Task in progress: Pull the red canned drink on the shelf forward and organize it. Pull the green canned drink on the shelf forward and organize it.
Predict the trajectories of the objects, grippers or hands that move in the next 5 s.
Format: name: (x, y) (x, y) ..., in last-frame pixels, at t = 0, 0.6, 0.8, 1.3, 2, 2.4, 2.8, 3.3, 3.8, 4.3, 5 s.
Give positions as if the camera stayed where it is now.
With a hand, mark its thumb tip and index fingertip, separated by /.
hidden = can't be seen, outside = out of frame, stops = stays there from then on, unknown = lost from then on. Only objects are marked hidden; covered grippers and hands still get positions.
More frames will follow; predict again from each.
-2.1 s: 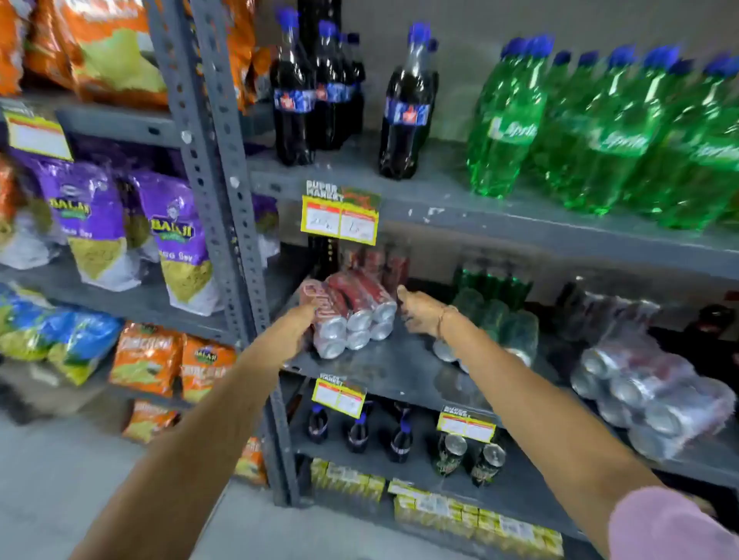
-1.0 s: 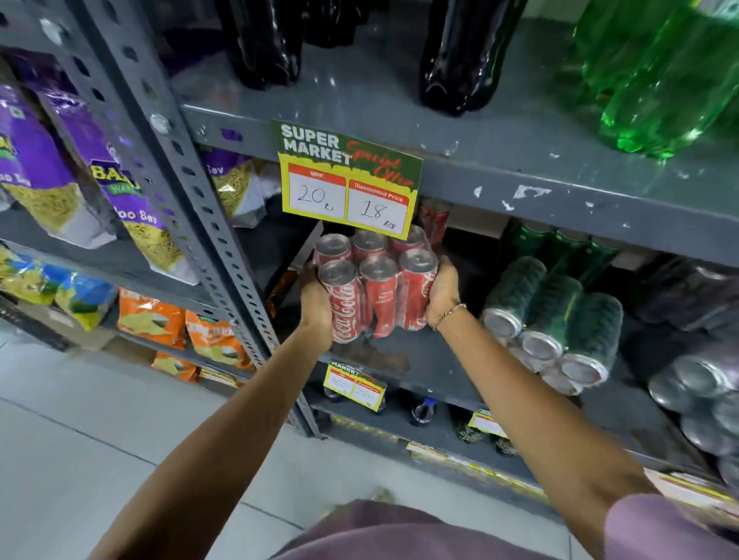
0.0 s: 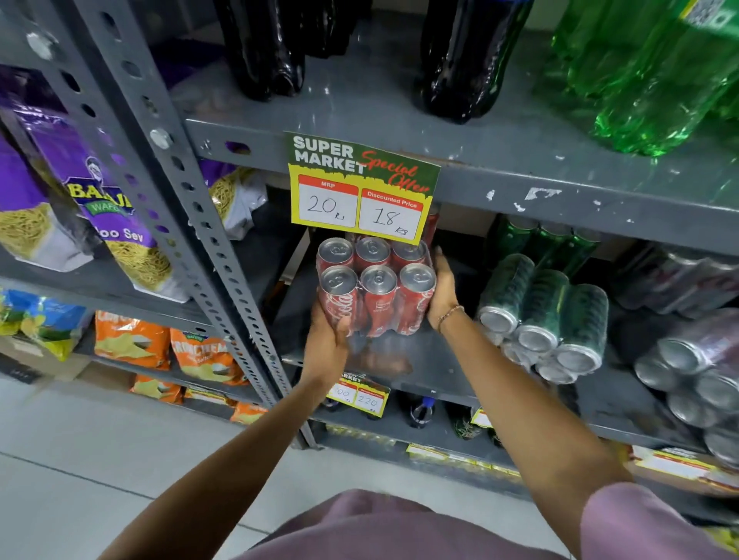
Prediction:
six-pack of green Sprite cans: (543, 315) (543, 315) (543, 315) (543, 315) (543, 315) (543, 315) (544, 318) (533, 301) (532, 314) (535, 314) (556, 320)
left hand: (347, 315)/(326, 291) (392, 331)/(361, 295) (357, 313)/(334, 287) (319, 277)/(348, 285) (404, 262)/(414, 240) (500, 268)/(496, 289) (513, 289)/(531, 310) (486, 286)/(499, 285) (481, 300)/(483, 298) (506, 325)/(467, 300) (536, 344)/(489, 307)
right hand: (435, 249)/(401, 260) (437, 302)/(414, 306) (408, 325)/(390, 332) (431, 251)/(409, 261) (526, 278)/(512, 276) (615, 334)/(572, 339) (590, 326)/(565, 328) (594, 290)/(556, 291) (589, 302)/(570, 297) (590, 310)/(581, 310) (599, 362)/(561, 355)

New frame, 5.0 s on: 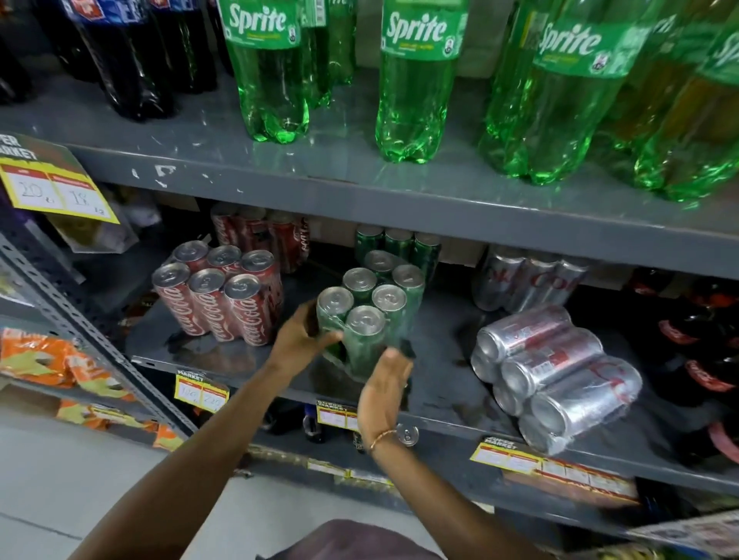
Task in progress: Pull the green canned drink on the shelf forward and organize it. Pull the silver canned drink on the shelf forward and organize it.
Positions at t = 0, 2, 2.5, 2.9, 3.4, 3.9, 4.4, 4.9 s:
six-pack of silver Diet Coke cans: (554, 375) (533, 370) (531, 333) (526, 338) (526, 339) (541, 343) (522, 344) (538, 343)
left hand: (349, 334)/(324, 304) (503, 318)/(493, 338) (473, 320)/(502, 333) (474, 327)/(496, 328) (507, 344)/(461, 318) (564, 391)/(509, 344) (464, 331)/(467, 324) (480, 319)/(505, 328)
right hand: (389, 347)/(376, 346) (603, 372)/(555, 363) (591, 324)/(582, 326) (582, 328)/(571, 324) (615, 329)/(561, 322) (604, 370)/(566, 374) (607, 335)/(591, 333) (605, 321)/(568, 322)

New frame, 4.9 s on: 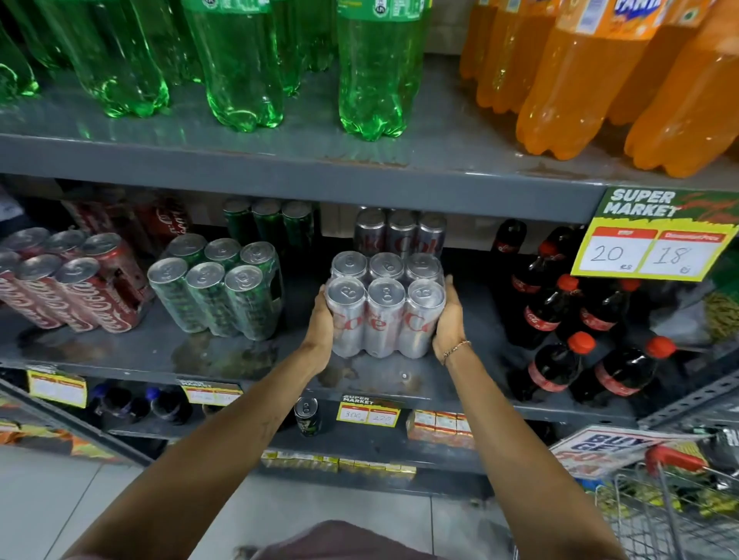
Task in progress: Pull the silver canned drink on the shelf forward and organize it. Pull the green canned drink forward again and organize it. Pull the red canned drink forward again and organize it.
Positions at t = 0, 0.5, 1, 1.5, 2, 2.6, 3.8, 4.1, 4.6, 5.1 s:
six-pack of red Coca-Cola cans: (69, 278) (69, 278) (69, 278) (69, 278) (69, 278) (69, 278) (69, 278) (69, 278) (69, 278) (62, 294)
six-pack of green Sprite cans: (218, 286) (218, 286) (218, 286) (218, 286) (218, 286) (244, 288) (219, 325) (214, 327) stops
six-pack of silver Diet Coke cans: (385, 303) (395, 307) (397, 336) stops
left hand: (330, 284)/(355, 291) (344, 287)/(372, 297) (339, 314)/(366, 325) (313, 301)/(343, 301) (138, 257)/(156, 255) (191, 278)/(222, 285) (149, 316)/(196, 326) (143, 313)/(190, 320) outside/(10, 246) outside/(17, 289)
right hand: (444, 276)/(411, 280) (454, 292)/(423, 293) (461, 323)/(429, 318) (487, 304)/(457, 296) (279, 260)/(277, 252) (301, 271)/(267, 282) (289, 303)/(260, 313) (295, 299)/(270, 303) (96, 254)/(126, 249) (111, 281)/(91, 291)

